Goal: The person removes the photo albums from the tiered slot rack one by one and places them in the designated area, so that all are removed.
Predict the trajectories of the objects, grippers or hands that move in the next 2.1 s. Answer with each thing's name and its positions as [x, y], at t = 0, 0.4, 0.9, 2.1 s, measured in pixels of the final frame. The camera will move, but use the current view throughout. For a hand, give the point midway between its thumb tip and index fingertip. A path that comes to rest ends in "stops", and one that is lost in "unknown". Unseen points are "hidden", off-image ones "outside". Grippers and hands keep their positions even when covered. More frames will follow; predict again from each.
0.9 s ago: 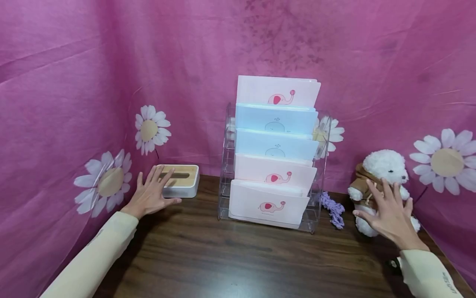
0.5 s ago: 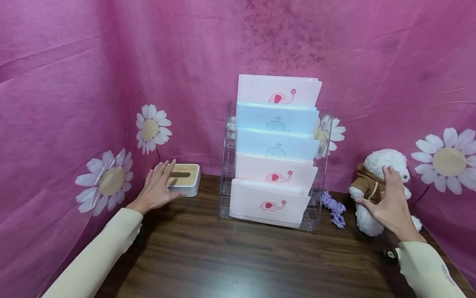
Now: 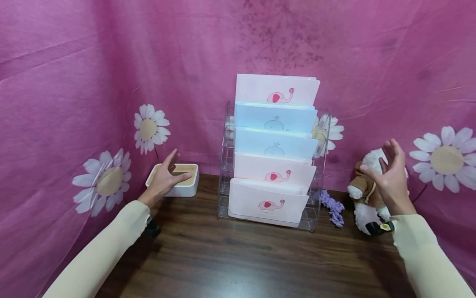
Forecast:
left hand: [186, 162] [199, 157] [217, 155] [228, 156]
right hand: [385, 154] [374, 128] [361, 96] [320, 80]

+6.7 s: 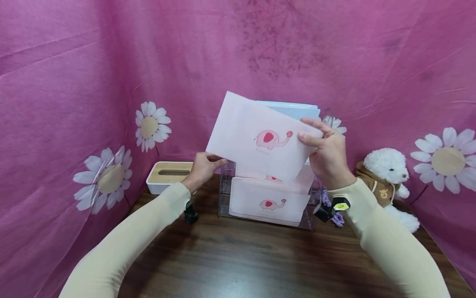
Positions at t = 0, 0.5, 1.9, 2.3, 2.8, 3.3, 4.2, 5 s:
pink elephant photo album: hidden [250, 173] [239, 226] [236, 234] [226, 245] [221, 250] [214, 245] [213, 246]

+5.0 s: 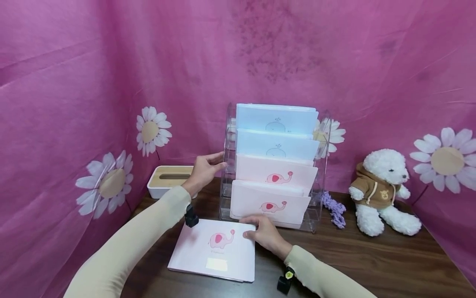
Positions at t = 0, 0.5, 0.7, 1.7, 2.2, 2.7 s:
right hand: [246, 232] [248, 230] [247, 223] [295, 149] [318, 103] [318, 96]

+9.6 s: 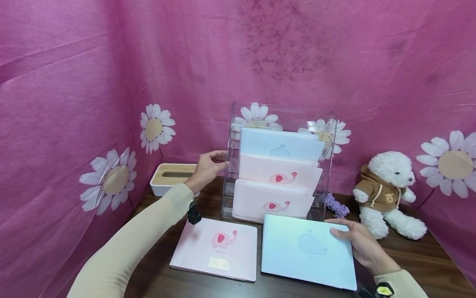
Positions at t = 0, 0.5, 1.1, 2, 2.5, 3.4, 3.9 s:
blue whale photo album: [305, 249] [302, 257] [298, 259] [294, 260] stops

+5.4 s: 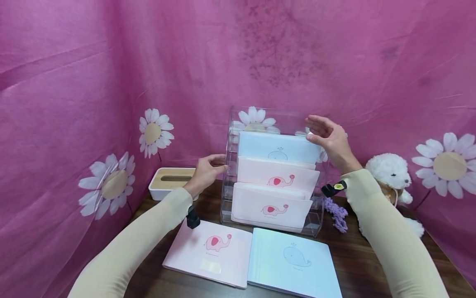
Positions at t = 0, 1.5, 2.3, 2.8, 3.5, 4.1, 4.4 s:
blue whale photo album: [278, 152] [276, 152] [276, 152] [276, 152] [279, 152] [285, 150] [292, 146]
right hand: [314, 125] [301, 140] [303, 142] [302, 142] [304, 140] [311, 133] [321, 127]

